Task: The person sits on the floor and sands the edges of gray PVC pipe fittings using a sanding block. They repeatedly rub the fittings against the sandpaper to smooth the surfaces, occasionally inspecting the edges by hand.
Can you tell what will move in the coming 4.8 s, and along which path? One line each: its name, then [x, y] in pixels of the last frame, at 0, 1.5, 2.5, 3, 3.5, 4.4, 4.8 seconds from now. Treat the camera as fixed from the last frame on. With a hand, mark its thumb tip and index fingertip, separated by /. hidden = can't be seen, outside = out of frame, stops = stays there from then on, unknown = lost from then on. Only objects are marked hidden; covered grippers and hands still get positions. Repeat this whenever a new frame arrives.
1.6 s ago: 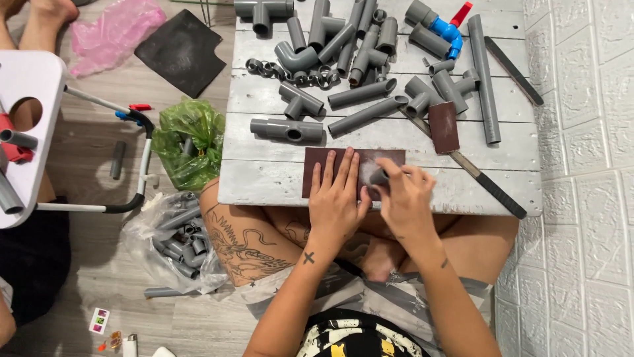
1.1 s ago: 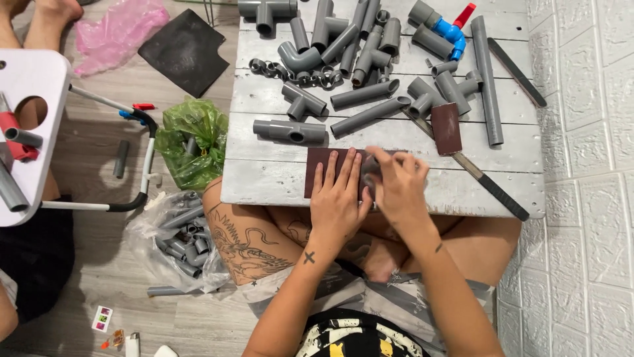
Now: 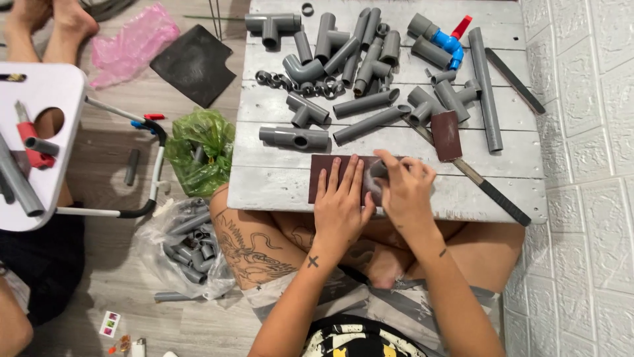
short gray PVC pipe: [380, 171] [375, 176] [383, 174] [383, 185] [383, 162] [386, 180] [375, 178]
right hand: [376, 177]/[378, 152] [373, 182]/[371, 156] [381, 186]/[382, 160] [378, 195]/[381, 169] [380, 171]/[383, 143] [383, 189]/[384, 164] [372, 188]/[374, 163]

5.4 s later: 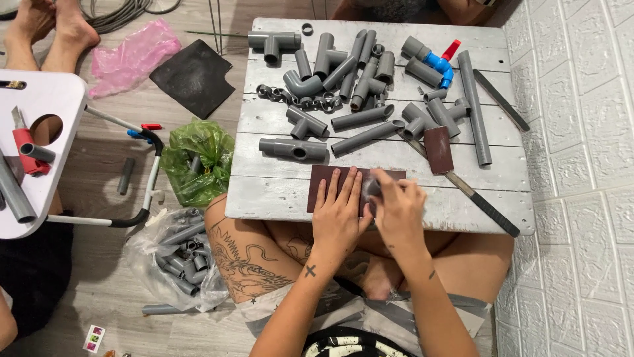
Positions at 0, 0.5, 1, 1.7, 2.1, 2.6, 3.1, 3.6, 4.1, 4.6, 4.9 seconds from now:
short gray PVC pipe: [374, 187] [384, 180] [404, 181] [396, 227] [391, 258] [376, 207] [363, 106] [341, 102] [341, 99] [351, 116] [347, 104]
small folded maroon sandpaper: [439, 150] [439, 150] [439, 150] [439, 150] [439, 150] [437, 148] [429, 107] [377, 97] [381, 93] [370, 105] [396, 92]
left hand: [366, 207]/[360, 173] [365, 206]/[359, 174] [364, 202]/[355, 168] [398, 239]/[400, 214] [402, 271]/[396, 245] [389, 215]/[386, 191] [380, 111]/[370, 94] [356, 101]/[353, 81] [360, 100]/[354, 76] [371, 114]/[370, 91] [362, 107]/[356, 83]
right hand: [371, 195]/[372, 173] [378, 187]/[381, 163] [377, 193]/[422, 159] [410, 235]/[389, 199] [429, 193]/[429, 173] [430, 164]/[441, 155] [422, 127]/[432, 91] [379, 109]/[368, 86] [385, 108]/[372, 89] [379, 114]/[366, 92] [409, 98]/[395, 89]

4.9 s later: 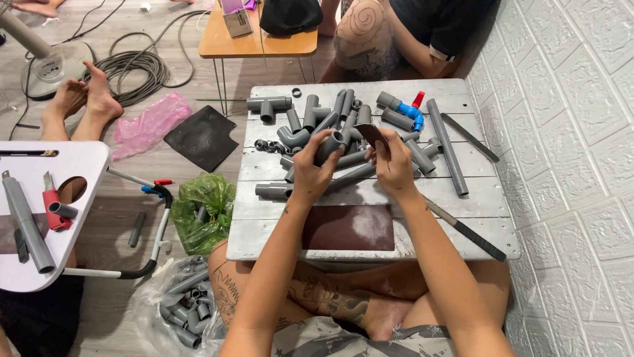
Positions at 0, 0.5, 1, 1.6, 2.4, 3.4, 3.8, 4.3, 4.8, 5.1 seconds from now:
short gray PVC pipe: [328, 149] [334, 156] [332, 156] [331, 160] [330, 155] [335, 157] [332, 155] [335, 157] [335, 155] [343, 162]
small folded maroon sandpaper: [371, 136] [357, 145] [349, 144] [347, 146] [349, 150] [353, 141] [354, 142] [356, 141] stops
left hand: [342, 150]/[334, 132] [346, 155]/[344, 141] [345, 155]/[342, 142] [341, 157]/[344, 142] [330, 146]/[342, 136] [346, 152]/[352, 143] [341, 148]/[350, 142] [347, 151]/[356, 146] [345, 148]/[354, 149] [353, 157]/[362, 158]
right hand: [381, 140]/[368, 134] [361, 153]/[353, 129] [356, 155]/[344, 134] [356, 161]/[342, 136] [363, 163]/[349, 138] [361, 154]/[348, 141] [362, 155]/[348, 141] [359, 156]/[345, 140] [367, 157]/[352, 144] [368, 156]/[352, 143]

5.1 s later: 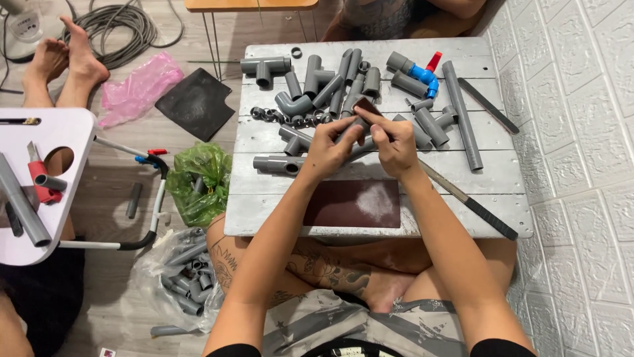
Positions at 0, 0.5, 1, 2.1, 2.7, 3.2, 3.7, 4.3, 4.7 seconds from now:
short gray PVC pipe: [348, 133] [343, 129] [346, 131] [341, 122] [342, 124] [353, 136] [343, 125] stops
left hand: [359, 127]/[369, 128] [349, 127]/[361, 120] [356, 132]/[365, 120] [347, 116]/[359, 105] [350, 119]/[364, 117] [364, 131]/[373, 126] [349, 120]/[361, 106] [354, 116]/[360, 107] [354, 119]/[363, 122]

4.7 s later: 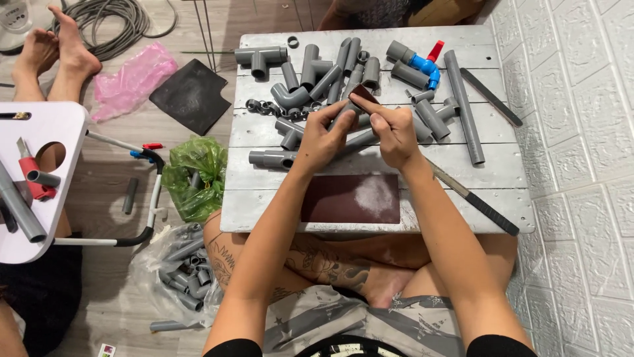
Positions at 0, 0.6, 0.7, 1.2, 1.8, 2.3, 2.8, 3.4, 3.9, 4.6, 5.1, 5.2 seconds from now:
short gray PVC pipe: [342, 117] [349, 125] [347, 124] [339, 120] [343, 121] [344, 123] [340, 116] [341, 116] [343, 116] [352, 123] [339, 114] [354, 125]
left hand: [353, 112]/[363, 115] [361, 122]/[370, 109] [359, 121]/[367, 102] [349, 113]/[357, 97] [351, 117]/[360, 109] [358, 118]/[358, 137] [343, 109]/[351, 127] [349, 111]/[355, 124] [355, 115]/[363, 121] [364, 122]/[363, 130] [345, 111]/[354, 115] [363, 123]/[365, 127]

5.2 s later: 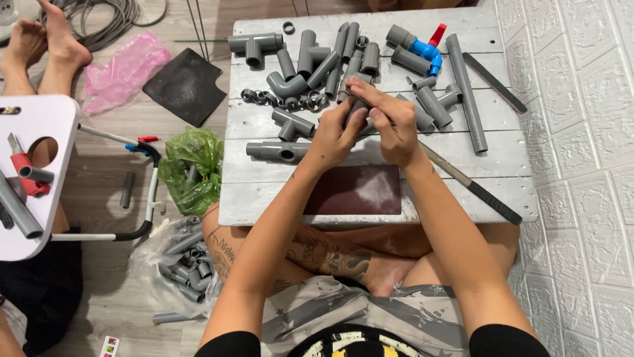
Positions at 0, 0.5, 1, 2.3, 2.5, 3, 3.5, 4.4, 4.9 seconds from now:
short gray PVC pipe: [353, 113] [340, 105] [339, 102] [343, 109] [340, 105] [351, 117] [343, 108] [343, 107] [357, 115]
left hand: [362, 110]/[364, 115] [352, 102]/[358, 110] [349, 100]/[355, 110] [355, 108]/[356, 113] [351, 104]/[354, 114] [361, 113]/[361, 124] [349, 104]/[360, 110] [357, 103]/[357, 111] [370, 115]/[369, 114]

